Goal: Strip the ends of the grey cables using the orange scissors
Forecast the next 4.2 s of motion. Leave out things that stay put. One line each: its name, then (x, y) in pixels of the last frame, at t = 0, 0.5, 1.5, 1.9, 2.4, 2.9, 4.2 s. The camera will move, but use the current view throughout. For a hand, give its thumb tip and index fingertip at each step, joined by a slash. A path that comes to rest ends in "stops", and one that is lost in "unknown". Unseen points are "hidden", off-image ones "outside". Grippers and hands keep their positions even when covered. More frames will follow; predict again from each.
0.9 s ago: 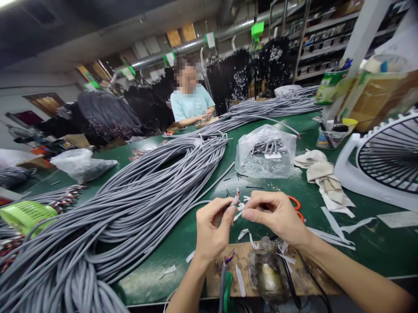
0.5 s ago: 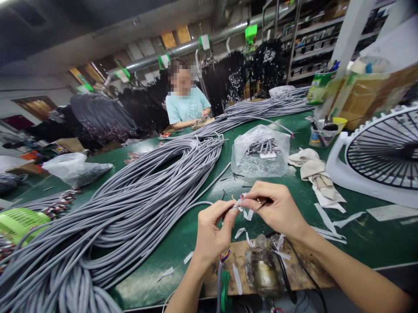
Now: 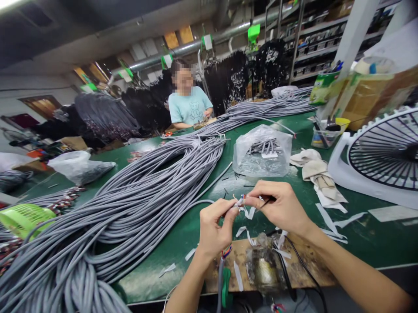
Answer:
grey cable: (238, 203) (235, 203) (223, 199) (223, 199) (215, 197) (221, 200) (225, 195)
orange scissors: hidden hidden (276, 193) (244, 200) (244, 207) (247, 198) (254, 197)
left hand: (237, 209)/(244, 205) (235, 207)/(242, 200) (228, 200)/(235, 202) (228, 202)/(234, 208) (218, 196)/(226, 194) (229, 201)/(231, 200) (233, 193)/(237, 189)
right hand: (244, 199)/(247, 206) (245, 201)/(252, 208) (273, 195)/(273, 195) (239, 201)/(244, 204) (240, 208)/(239, 207) (250, 197)/(248, 196) (238, 201)/(247, 200)

